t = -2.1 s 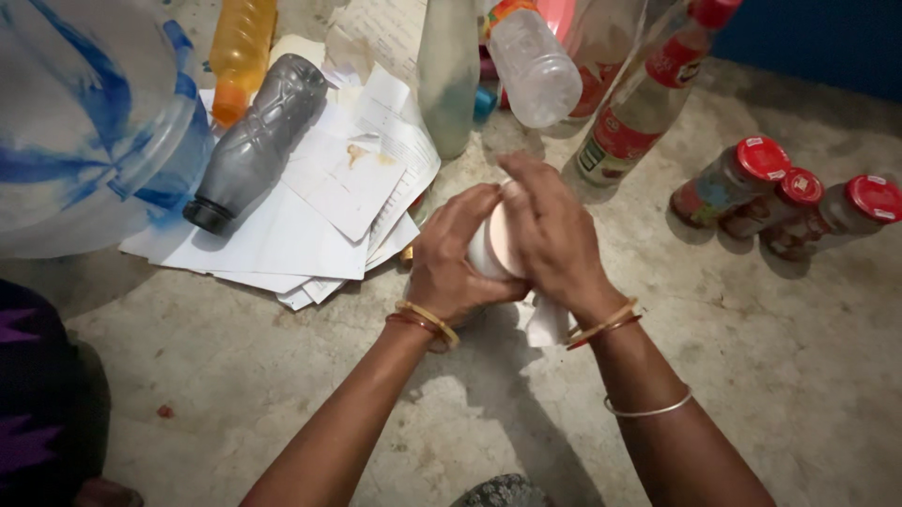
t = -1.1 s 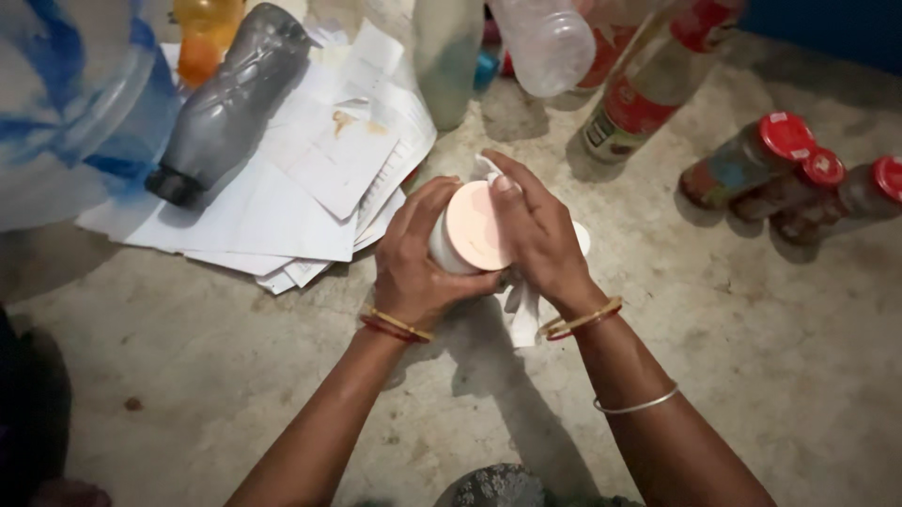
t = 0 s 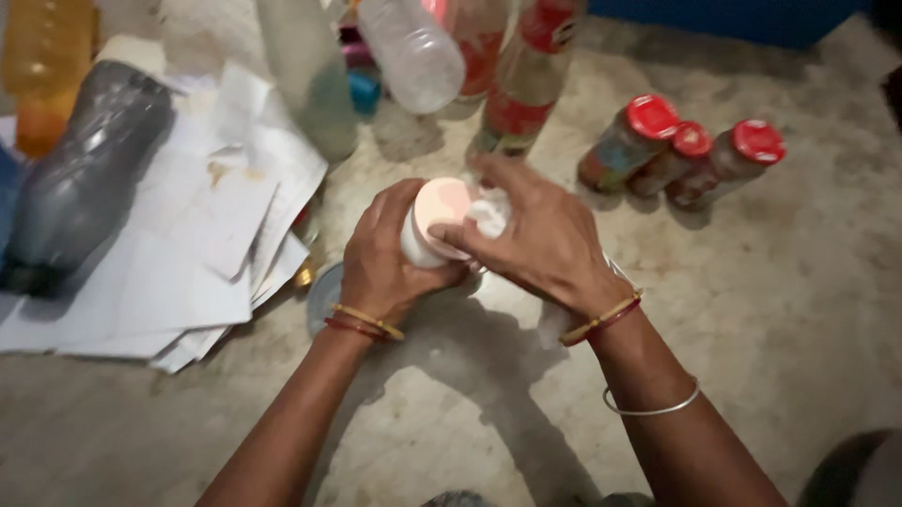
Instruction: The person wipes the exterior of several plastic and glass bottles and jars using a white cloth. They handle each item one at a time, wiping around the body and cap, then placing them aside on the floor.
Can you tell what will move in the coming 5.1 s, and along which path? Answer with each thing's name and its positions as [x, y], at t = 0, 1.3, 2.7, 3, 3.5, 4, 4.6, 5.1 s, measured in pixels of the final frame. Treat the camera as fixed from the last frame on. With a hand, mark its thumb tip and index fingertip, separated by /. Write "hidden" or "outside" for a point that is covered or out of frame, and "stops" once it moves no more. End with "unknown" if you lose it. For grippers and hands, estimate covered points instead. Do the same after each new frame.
white jar with pink lid: [438, 221] [745, 230] [711, 240] stops
white cloth: [492, 215] [782, 317] [441, 247] [440, 233] [438, 357] [472, 199] [417, 212] [423, 220]
dark round plastic container: [326, 297] [326, 297] [303, 289] [306, 272] [314, 264] [368, 250] [369, 264] [380, 231]
small white-capped jar: [483, 249] [483, 249] [483, 249] [483, 249] [483, 249] [469, 173] [485, 170] [485, 170]
left hand: [466, 263]/[423, 183] [667, 272]/[667, 203] [383, 350]/[361, 246] [390, 301]/[363, 214] [402, 320]/[342, 210] [428, 298]/[367, 192] [426, 292]/[376, 185] [413, 269]/[384, 180]
right hand: [445, 229]/[477, 157] [742, 219]/[803, 200] [445, 164]/[429, 182] [499, 135]/[441, 140] [421, 302]/[412, 293] [484, 150]/[490, 138] [415, 263]/[391, 237] [417, 274]/[399, 254]

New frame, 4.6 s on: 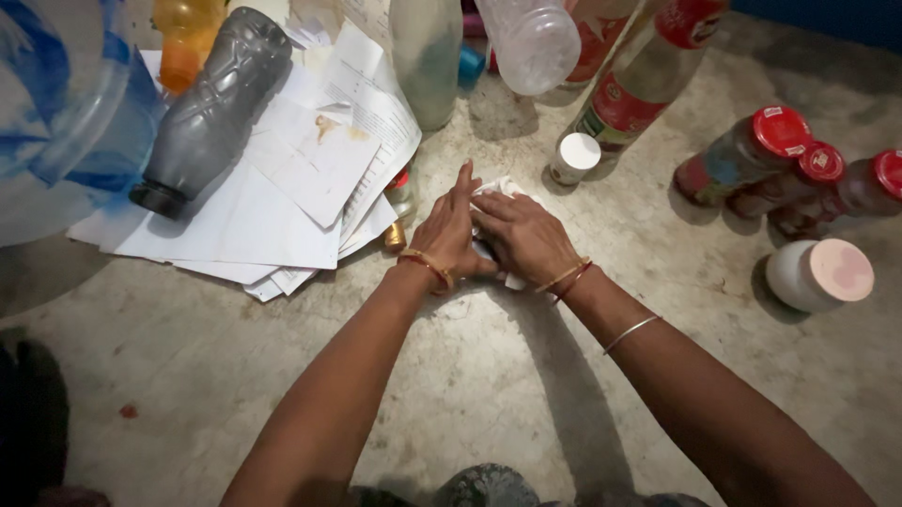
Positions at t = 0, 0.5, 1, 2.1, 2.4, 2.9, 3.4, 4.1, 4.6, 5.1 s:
white cloth: [500, 192] [505, 201] [509, 210] [502, 185] [512, 190] [502, 181] [510, 221] [583, 246] [546, 175] [564, 291]
dark round plastic container: [483, 242] [503, 211] [499, 221] [494, 229] [492, 232] [486, 229] [505, 207] [505, 206] [520, 231] [545, 215]
left hand: [495, 274]/[464, 159] [484, 249]/[473, 155] [504, 272]/[474, 155] [488, 257]/[476, 156] [491, 266]/[476, 159] [487, 258]/[481, 161] [490, 248]/[483, 172] [523, 243]/[477, 166] [520, 200]/[542, 205] [562, 258]/[531, 168]
right hand: [489, 243]/[470, 213] [491, 256]/[477, 232] [517, 250]/[514, 218] [488, 235]/[472, 210] [496, 230]/[487, 205] [489, 230]/[474, 208] [507, 244]/[503, 232] [635, 213]/[612, 215] [548, 195]/[557, 174] [589, 180]/[547, 178]

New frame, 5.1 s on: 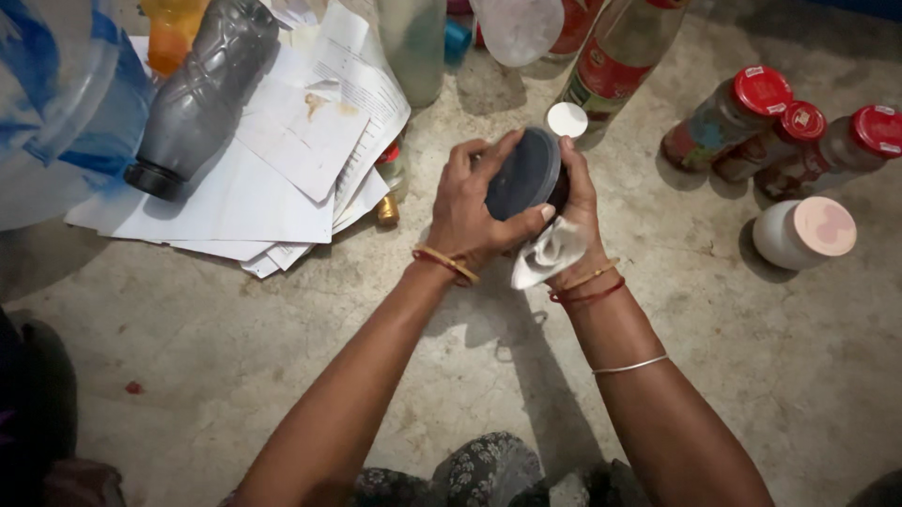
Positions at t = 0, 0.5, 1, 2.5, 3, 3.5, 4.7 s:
white cloth: [550, 253] [551, 236] [465, 146] [498, 143] [501, 254] [494, 182] [482, 258]
dark round plastic container: [526, 175] [480, 177] hidden [472, 179] [482, 182] [469, 199] [460, 198]
left hand: [545, 219]/[513, 132] [507, 220]/[476, 142] [481, 213]/[439, 138] [496, 228]/[445, 129] [496, 225]/[448, 142] [461, 197]/[438, 192] [440, 217]/[435, 229]
right hand: [569, 140]/[530, 142] [576, 154]/[531, 179] [460, 182]/[468, 152] [492, 158]/[510, 159] [513, 182]/[528, 193] [489, 190]/[508, 170] [488, 221]/[514, 224]

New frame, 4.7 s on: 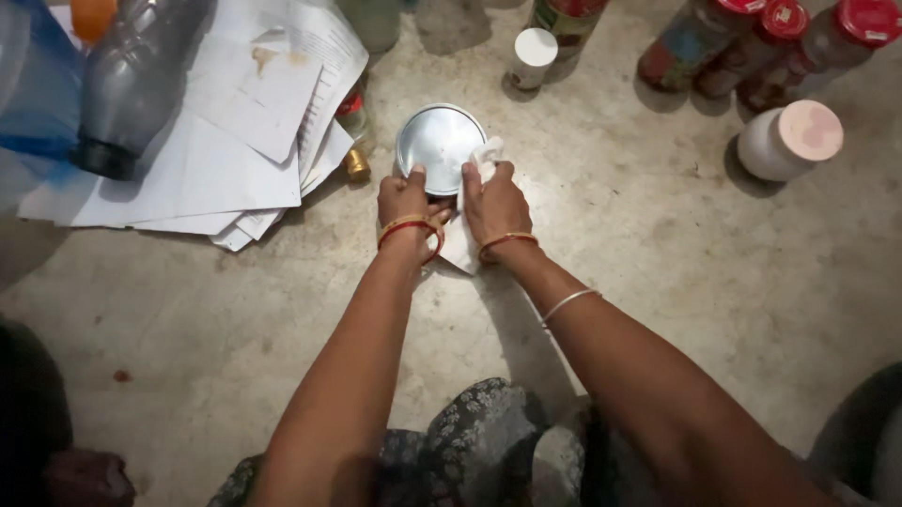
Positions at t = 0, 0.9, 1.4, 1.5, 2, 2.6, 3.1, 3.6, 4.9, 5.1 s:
white jar with pink lid: [789, 141] [837, 146] [877, 155] outside [897, 140] [839, 145] stops
white cloth: [469, 211] [471, 200] [471, 200] [471, 200] [471, 200] [484, 194] [469, 224] [464, 189] [504, 10] [495, 31]
dark round plastic container: [441, 149] [578, 135] [732, 160] [745, 164] [770, 172] stops
left hand: [420, 168]/[416, 182] [563, 150]/[550, 169] [750, 161]/[715, 172] [772, 160]/[732, 169] [745, 167]/[747, 153] [635, 181]/[602, 115] [421, 141]/[412, 113] [393, 126]/[385, 95] outside outside
right hand: [471, 167]/[499, 171] [793, 137]/[895, 116] [864, 162]/outside outside [895, 151]/outside [678, 147]/[681, 145] [455, 209]/[464, 153] [469, 134]/[462, 116] outside outside

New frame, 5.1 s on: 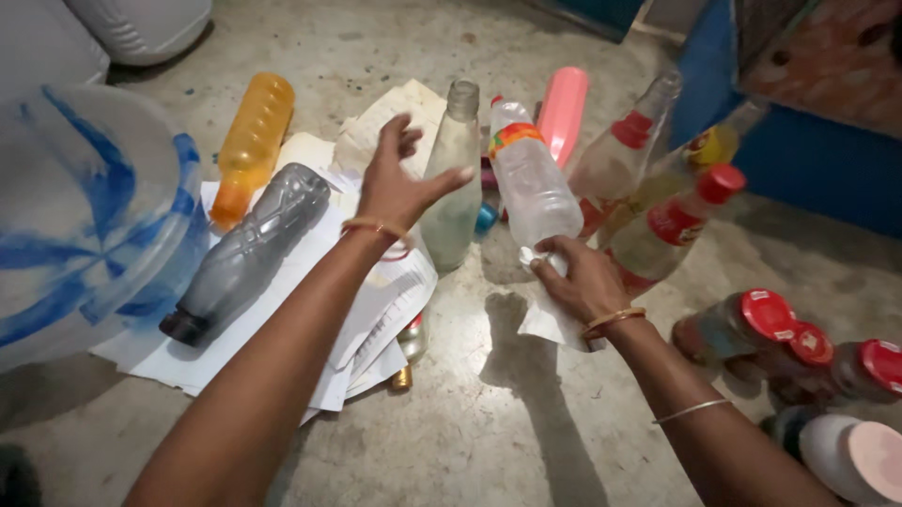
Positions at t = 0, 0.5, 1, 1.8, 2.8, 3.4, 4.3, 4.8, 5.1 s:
white cloth: [550, 310] [537, 358] [538, 382] stops
frosted glass bottle: [452, 183] [427, 216] [445, 191] [639, 338] [369, 200] [155, 170] [147, 227] [113, 235] [109, 233]
left hand: [469, 176]/[410, 116] [387, 126]/[389, 130] [305, 91]/[307, 74] [639, 426]/[698, 373] [186, 123]/[177, 144] [26, 282]/[25, 249] [127, 289]/[65, 281] [154, 235]/[135, 201] [335, 292]/[337, 263]
right hand: [538, 267]/[543, 250] [506, 324]/[507, 298] [580, 208]/[509, 211] [576, 251]/[521, 250] [446, 176]/[444, 175] [141, 120]/[200, 109] [259, 247]/[266, 256] [401, 234]/[402, 236] [455, 269]/[457, 268]

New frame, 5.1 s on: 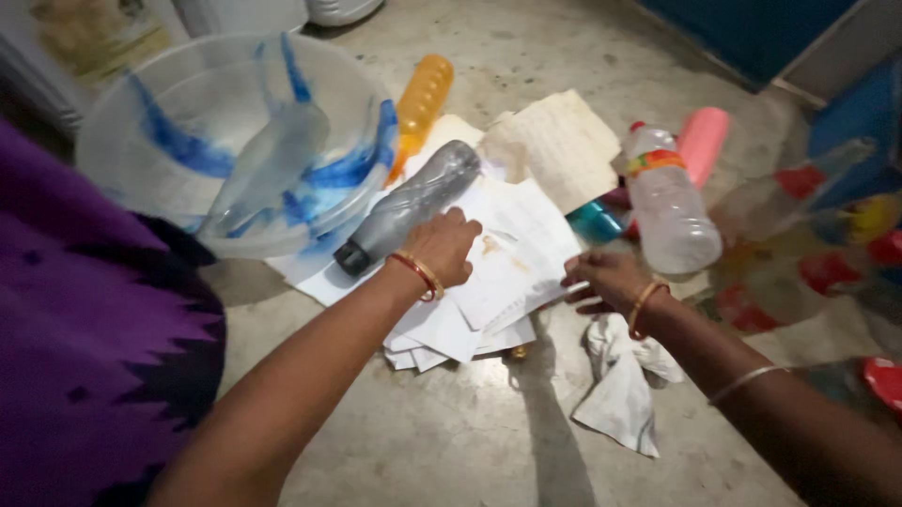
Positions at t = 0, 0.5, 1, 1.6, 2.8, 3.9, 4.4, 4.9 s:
white cloth: [623, 383] [623, 383] [613, 385] [623, 349] [734, 278] [748, 271] [751, 359] [667, 271]
grey plastic bottle with black cap: [410, 206] [410, 206] [431, 202] [453, 200] [671, 333] [669, 318] [663, 320] [637, 323]
left hand: [464, 264]/[470, 239] [606, 238]/[612, 274] [425, 249]/[405, 188] [471, 217]/[418, 173] [671, 297]/[674, 243] [694, 321]/[686, 253] [676, 316]/[662, 252] [631, 271]/[610, 261]
right hand: [571, 271]/[568, 271] [604, 285]/[589, 277] [602, 371]/[607, 329] [622, 317]/[624, 291] [691, 282]/[710, 245] [724, 290]/[728, 275] [739, 258]/[741, 247] [659, 290]/[649, 274]

